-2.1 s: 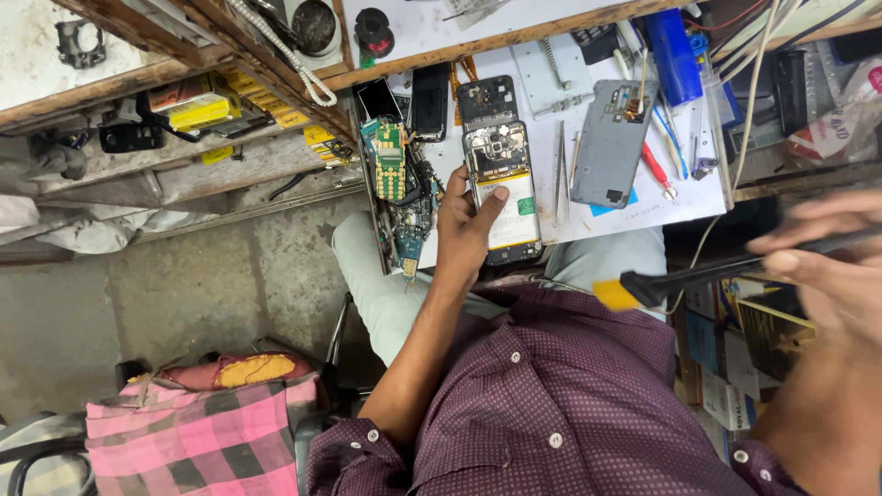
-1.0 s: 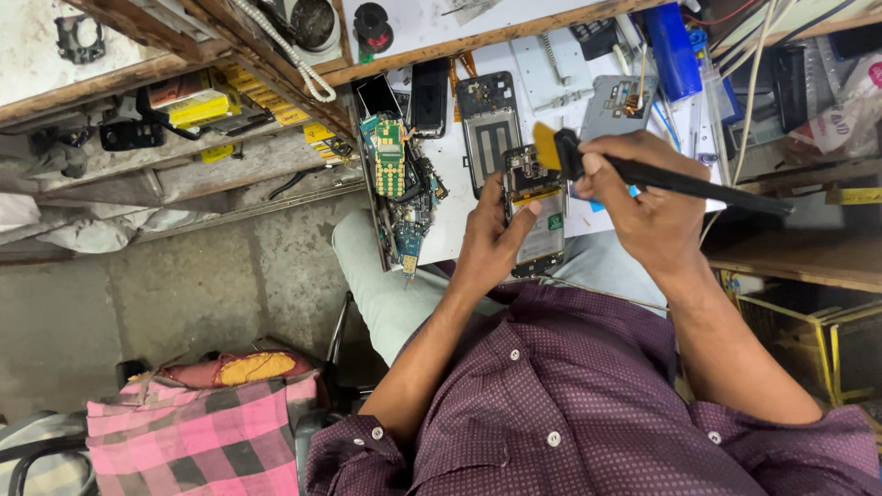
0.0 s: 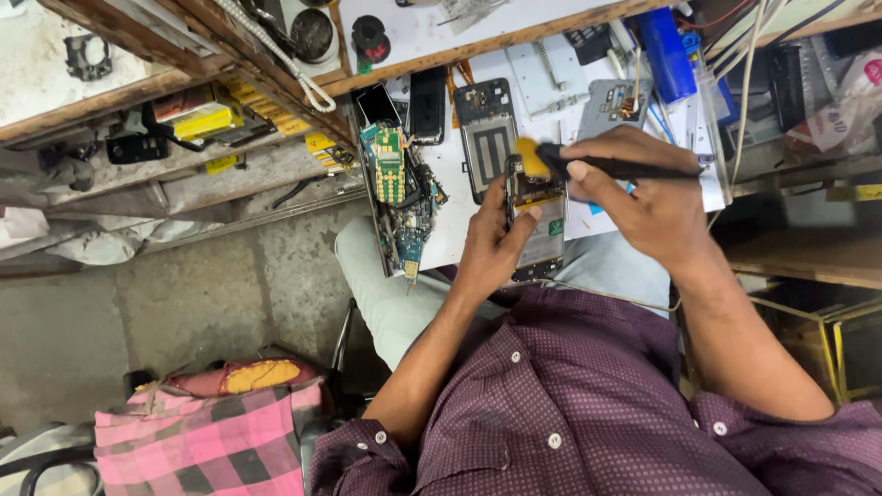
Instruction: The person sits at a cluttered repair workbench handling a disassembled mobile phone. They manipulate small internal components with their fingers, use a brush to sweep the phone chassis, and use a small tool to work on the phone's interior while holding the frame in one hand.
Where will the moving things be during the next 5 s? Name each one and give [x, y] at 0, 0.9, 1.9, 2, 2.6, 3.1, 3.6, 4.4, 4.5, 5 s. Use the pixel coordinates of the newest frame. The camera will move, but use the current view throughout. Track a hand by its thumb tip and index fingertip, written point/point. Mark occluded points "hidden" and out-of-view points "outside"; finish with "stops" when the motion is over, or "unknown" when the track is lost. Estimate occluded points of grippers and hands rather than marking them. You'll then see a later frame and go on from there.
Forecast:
black brush with yellow bristles: [606, 168] [676, 149] [686, 171] [665, 180] [650, 160] [659, 143] [603, 183] [580, 194] [603, 168] [598, 180]
left hand: [533, 215]/[524, 177] [532, 211]/[524, 181] [531, 214]/[524, 181] [533, 213]/[524, 178] [531, 218]/[514, 175] [534, 223]/[521, 175] [530, 229]/[515, 181] [525, 235]/[509, 186] [524, 233]/[510, 183] [519, 219]/[506, 172]
right hand: [580, 185]/[570, 171] [614, 166]/[606, 168] [620, 186]/[618, 165] [614, 205]/[609, 185] [604, 180]/[594, 161] [611, 168]/[608, 148] [555, 213]/[557, 186] [547, 210]/[545, 190] [549, 221]/[544, 198] [568, 202]/[564, 187]

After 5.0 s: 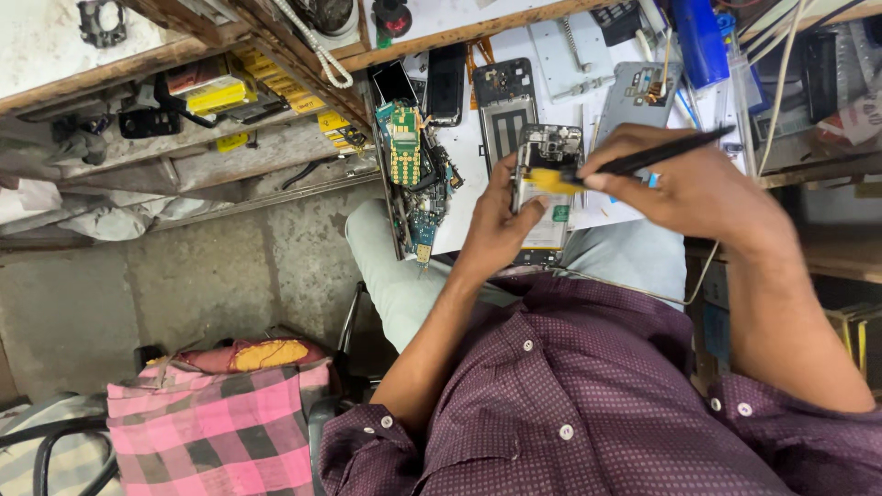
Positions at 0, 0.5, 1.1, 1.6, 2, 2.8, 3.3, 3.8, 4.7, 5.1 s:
black brush with yellow bristles: [631, 161] [766, 122] [740, 77] [742, 99] stops
opened phone chassis with white battery: [544, 196] [504, 167] [519, 177] [541, 175] [545, 178] [544, 223] [549, 251] stops
left hand: [543, 203]/[530, 153] [507, 172]/[483, 131] [522, 182]/[497, 139] [545, 186]/[524, 143] [548, 190]/[530, 147] [538, 210]/[520, 151] [549, 220]/[541, 187] [545, 225]/[543, 191] [545, 220]/[542, 190] [554, 223]/[543, 190]
right hand: [600, 183]/[596, 168] [753, 149]/[789, 113] [730, 106]/[757, 79] [590, 155]/[578, 139] [585, 153]/[571, 150] [567, 203]/[560, 190] [569, 230]/[562, 215] stops

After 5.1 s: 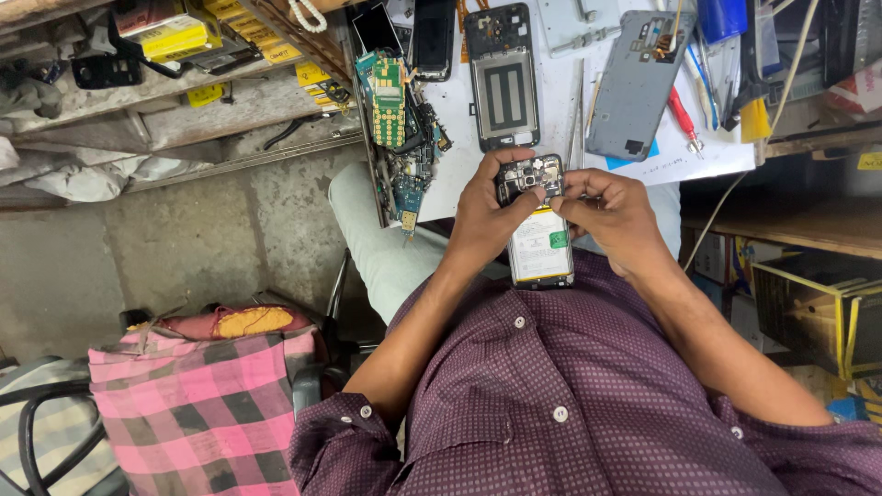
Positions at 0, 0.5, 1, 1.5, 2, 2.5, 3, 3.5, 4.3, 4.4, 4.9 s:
opened phone chassis with white battery: [537, 220] [537, 221] [538, 220] [539, 219] [539, 220] [523, 201] [527, 179] [525, 177] [515, 178] [516, 176] [523, 156]
left hand: [540, 193]/[531, 157] [542, 197]/[529, 156] [546, 198]/[526, 154] [548, 200]/[532, 153] [548, 200]/[523, 139] [535, 178]/[497, 116] [536, 163]/[538, 153] [539, 159]/[540, 150] [526, 155]/[526, 145] [527, 157]/[527, 146] [522, 163]/[525, 139]
right hand: [558, 204]/[554, 185] [562, 201]/[554, 187] [568, 196]/[555, 184] [570, 195]/[559, 184] [570, 196]/[558, 184] [551, 216]/[553, 167] [549, 201]/[557, 143] [547, 202]/[557, 142] [536, 198]/[544, 139] [539, 196]/[547, 138] [541, 175]/[549, 120]

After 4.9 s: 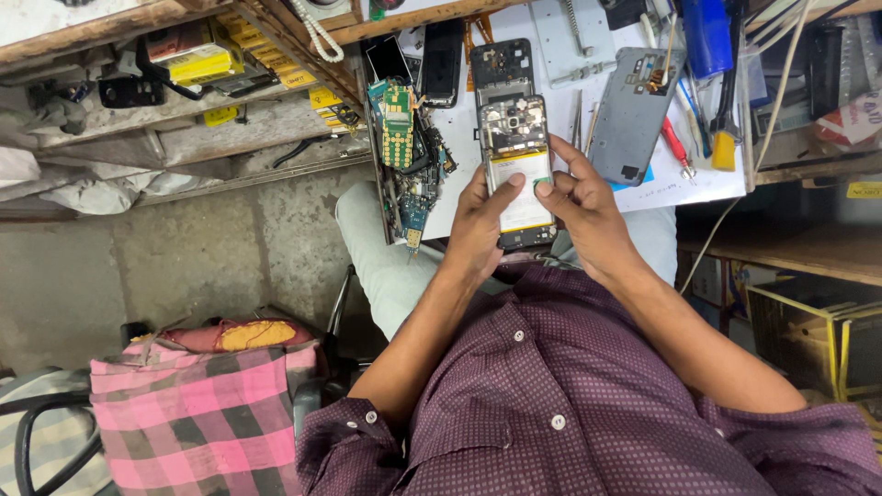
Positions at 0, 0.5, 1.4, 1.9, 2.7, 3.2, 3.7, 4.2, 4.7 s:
opened phone chassis with white battery: [520, 172] [499, 145] [484, 154] [432, 152] [414, 158] [418, 159] [451, 147] [502, 126] [452, 130]
black phone mid-frame with striped silver plate: [503, 76] [503, 76] [503, 76] [503, 76] [503, 76] [503, 92] [534, 106] [585, 102] [673, 82]
left hand: [519, 179]/[522, 156] [500, 162]/[503, 126] [468, 162]/[503, 138] [446, 171]/[443, 127] [430, 170]/[422, 130] [436, 169]/[430, 133] [481, 163]/[474, 129] [518, 145]/[517, 122] [442, 132]/[437, 113]
right hand: [537, 190]/[544, 139] [496, 224]/[519, 139] [496, 216]/[498, 159] [612, 174]/[615, 157] [533, 135]/[553, 132] [542, 120]/[553, 125] [575, 145]/[575, 147] [593, 157]/[592, 155] [674, 144]/[673, 148]

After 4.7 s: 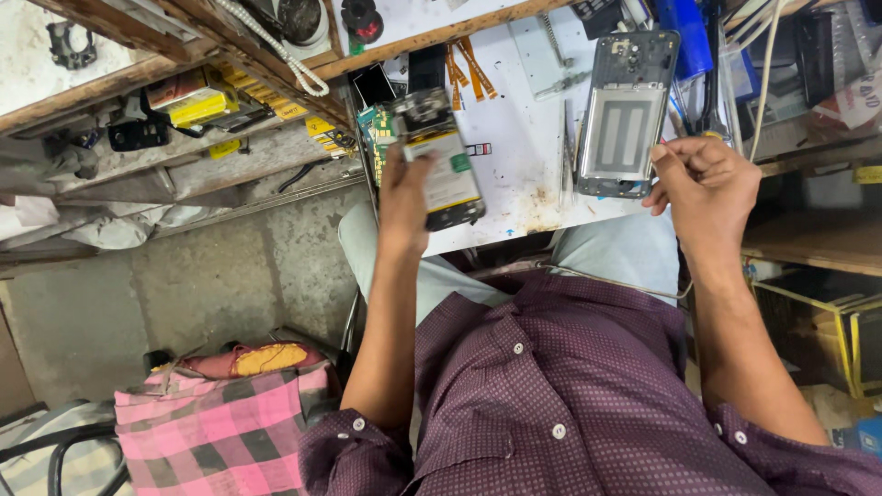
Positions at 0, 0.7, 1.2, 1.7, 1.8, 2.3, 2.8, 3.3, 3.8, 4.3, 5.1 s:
opened phone chassis with white battery: [436, 158] [495, 106] [491, 108] [520, 69] stops
black phone mid-frame with striped silver plate: [626, 114] [582, 147] [556, 162] [514, 161] [508, 159] [475, 168] [469, 171] [481, 174] [498, 176] [512, 178] [555, 167]
left hand: [431, 155]/[425, 138] [485, 111]/[472, 99] [485, 110]/[473, 103] [516, 145]/[523, 123] [504, 145]/[510, 120] [471, 154]/[474, 129] [467, 157]/[473, 132] [479, 157]/[485, 132] [495, 157]/[492, 134] [510, 159]/[505, 134] [558, 151]/[554, 122]
right hand: [658, 152]/[658, 155] [619, 176]/[621, 179] [595, 187]/[595, 189] [554, 186]/[550, 188] [554, 190]/[548, 190] [584, 156]/[597, 92] [571, 165]/[584, 101] [566, 150]/[578, 112] [715, 104]/[689, 89] [660, 138]/[677, 99] [640, 116]/[660, 97]

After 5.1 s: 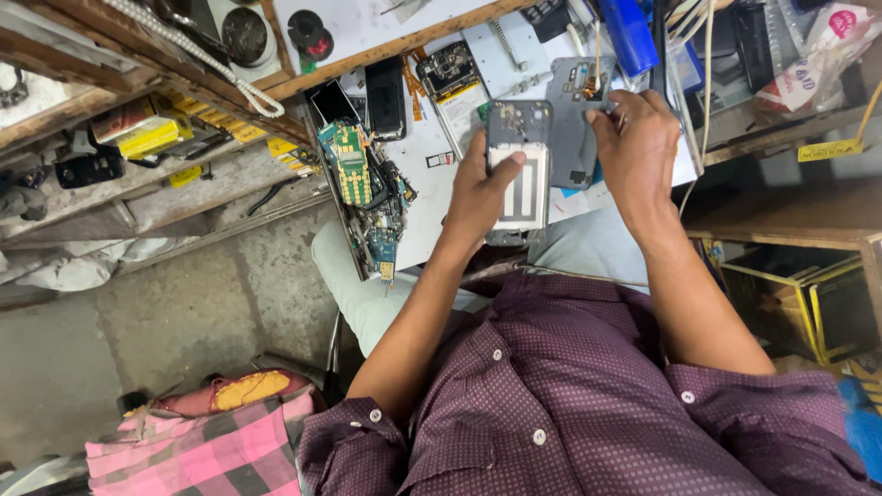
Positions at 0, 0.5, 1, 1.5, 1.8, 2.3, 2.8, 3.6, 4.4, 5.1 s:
black phone mid-frame with striped silver plate: [518, 171] [506, 101] [493, 92] [485, 91] [485, 91] [484, 93] [451, 164] [445, 210] [450, 213] [470, 211]
gray phone back cover: [579, 123] [583, 119] [582, 124] [566, 129] [561, 130] [561, 119] stops
metal tweezers: [522, 149] [522, 149] [522, 149] [522, 149] [522, 149] [522, 149] [522, 149] [522, 149] [529, 143] [493, 202]
left hand: [520, 155]/[514, 127] [500, 82]/[493, 60] [488, 66]/[473, 40] [480, 64]/[468, 39] [479, 64]/[467, 38] [478, 69]/[456, 41] [442, 147]/[434, 114] [438, 196]/[436, 169] [443, 198]/[443, 175] [464, 197]/[464, 179]
right hand: [595, 116]/[613, 96] [604, 108]/[614, 89] [602, 115]/[614, 91] [583, 119]/[590, 96] [582, 118]/[585, 96] [601, 116]/[598, 101] [584, 137]/[585, 121] [524, 169]/[539, 168] [541, 152]/[562, 156] [537, 151]/[538, 142]

